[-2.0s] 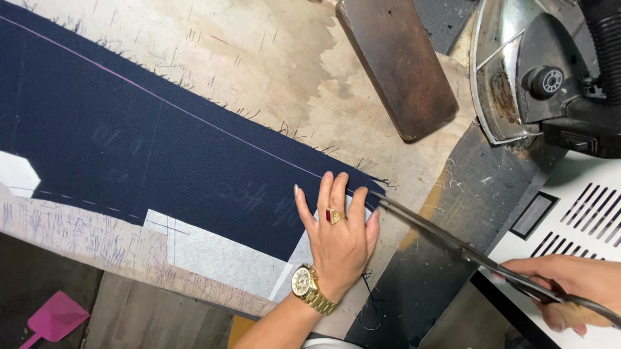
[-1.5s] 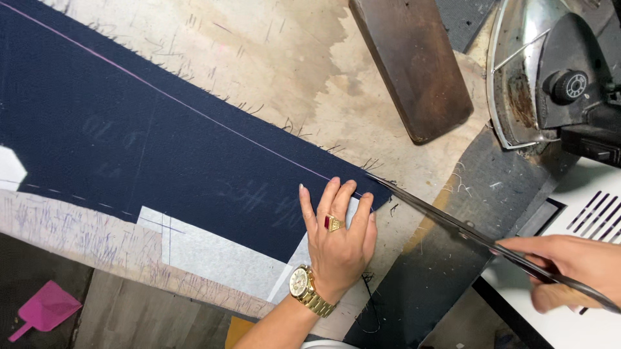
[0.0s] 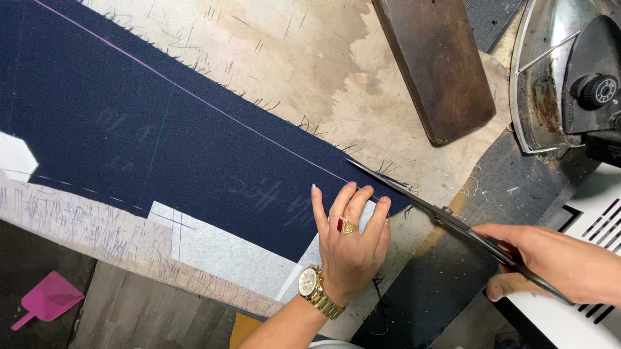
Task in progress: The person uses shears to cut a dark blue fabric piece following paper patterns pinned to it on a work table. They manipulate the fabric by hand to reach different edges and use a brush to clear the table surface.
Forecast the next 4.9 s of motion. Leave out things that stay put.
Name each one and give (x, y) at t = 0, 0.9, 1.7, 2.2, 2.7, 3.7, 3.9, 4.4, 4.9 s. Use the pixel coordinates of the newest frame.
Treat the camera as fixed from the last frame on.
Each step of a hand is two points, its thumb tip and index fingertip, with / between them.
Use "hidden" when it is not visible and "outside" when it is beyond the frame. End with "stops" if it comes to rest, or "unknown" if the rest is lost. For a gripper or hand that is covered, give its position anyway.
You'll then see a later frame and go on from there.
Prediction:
large metal tailor's shears: (448, 219) (434, 210) (427, 204) (407, 190) (407, 190) (401, 185) (392, 178) (375, 170) (374, 172)
dark blue fabric piece with white patches: (165, 136) (160, 136) (151, 138) (137, 141) (134, 137) (132, 137) (128, 138) (129, 140) (36, 127)
left hand: (385, 215)/(388, 202) (381, 215)/(387, 205) (380, 215)/(386, 208) (378, 224)/(386, 212) (377, 223)/(385, 212) (374, 227)/(382, 214) (369, 226)/(378, 218) (370, 231)/(376, 222) (230, 228)/(242, 209)
right hand: (482, 291)/(459, 260) (469, 282)/(446, 245) (467, 268)/(441, 248) (429, 259)/(428, 224) (429, 256)/(424, 230) (421, 255)/(423, 230) (412, 250)/(406, 214) (392, 238)/(392, 214) (403, 236)/(396, 217)

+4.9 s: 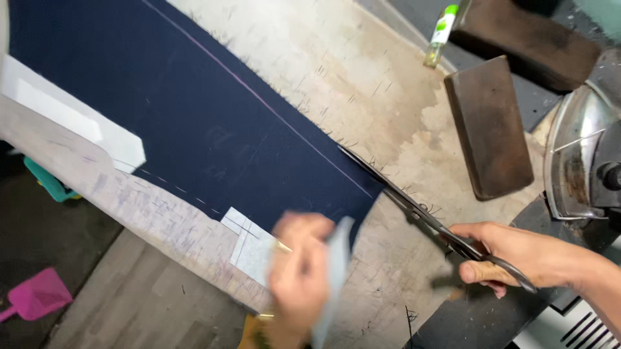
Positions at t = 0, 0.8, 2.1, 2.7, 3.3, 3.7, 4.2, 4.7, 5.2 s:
large metal tailor's shears: (425, 215) (406, 206) (392, 194) (381, 188) (366, 173) (360, 168) (346, 154) (344, 153) (338, 143)
dark blue fabric piece with white patches: (199, 136) (186, 112) (182, 119) (182, 120) (179, 119) (177, 119) (179, 121) (174, 122) (144, 102)
left hand: (321, 240)/(330, 226) (349, 199)/(359, 191) (347, 205)/(356, 196) (346, 204)/(354, 196) (342, 204)/(350, 197) (339, 205)/(349, 197) (337, 206)/(347, 199) (330, 204)/(340, 195) (296, 168)/(251, 120)
right hand: (454, 275)/(439, 259) (420, 269)/(423, 254) (403, 257)/(403, 242) (385, 243)/(385, 226) (370, 231)/(373, 218) (363, 226)/(370, 215) (353, 212)/(361, 202) (349, 209)/(362, 201) (354, 192)/(365, 191)

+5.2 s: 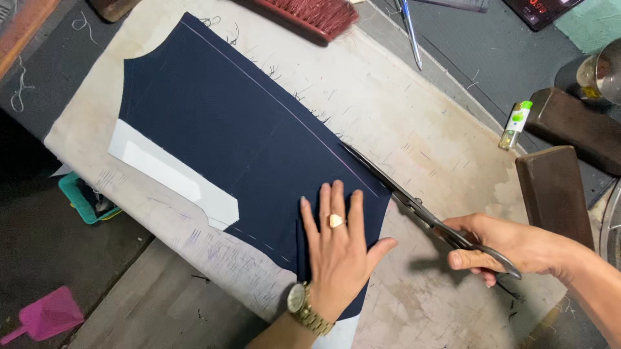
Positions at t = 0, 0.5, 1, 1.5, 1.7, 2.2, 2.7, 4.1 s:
large metal tailor's shears: (419, 208) (403, 200) (394, 193) (392, 188) (383, 179) (379, 176) (367, 161) (347, 144)
dark blue fabric piece with white patches: (257, 170) (254, 154) (254, 155) (253, 153) (253, 153) (253, 150) (252, 151) (252, 157)
left hand: (392, 237)/(357, 193) (371, 218)/(376, 211) (369, 217)/(374, 210) (364, 217)/(372, 211) (362, 218)/(372, 213) (361, 218)/(370, 213) (359, 221)/(368, 212) (360, 224)/(367, 219)
right hand: (442, 260)/(443, 255) (415, 257)/(416, 248) (406, 247)/(404, 242) (407, 245)/(405, 238) (393, 235)/(387, 222) (385, 231)/(390, 223) (376, 214)/(381, 206) (354, 198)/(366, 193)

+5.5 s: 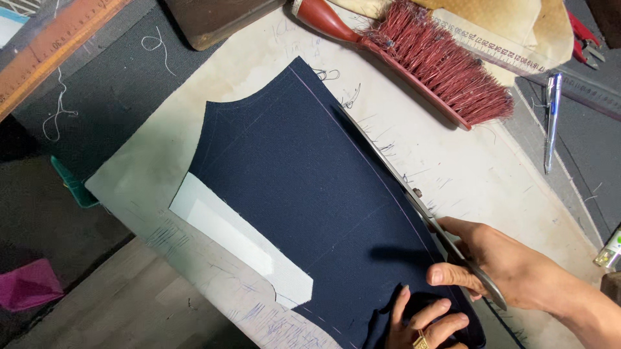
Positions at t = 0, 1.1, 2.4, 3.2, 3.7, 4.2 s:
large metal tailor's shears: (415, 200) (401, 181) (384, 156) (515, 292) outside outside
dark blue fabric piece with white patches: (325, 223) (320, 223) (322, 225) (336, 238) (350, 250) (350, 250)
left hand: (464, 346)/(469, 323) (457, 328)/(467, 320) (459, 328)/(464, 326) outside outside outside
right hand: (427, 276)/(424, 254) (406, 252)/(424, 246) (390, 231)/(410, 220) outside/(492, 335) unknown

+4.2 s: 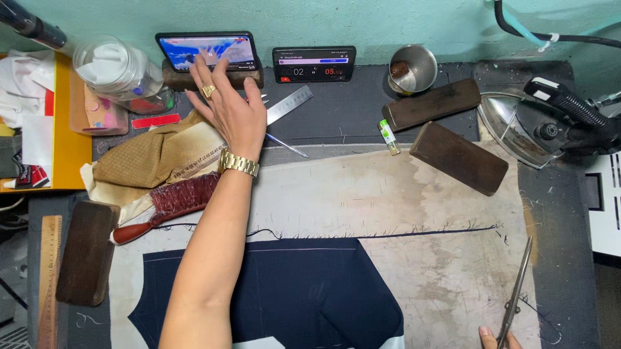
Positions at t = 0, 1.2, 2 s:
large metal tailor's shears: (512, 304) (525, 255) (551, 309)
thin frayed dark blue fabric strip: (344, 238) outside hidden
left hand: (248, 83)/(228, 62) outside outside/(121, 340)
right hand: (482, 326)/(490, 328) (507, 297)/(523, 284) (453, 319)/(451, 312)

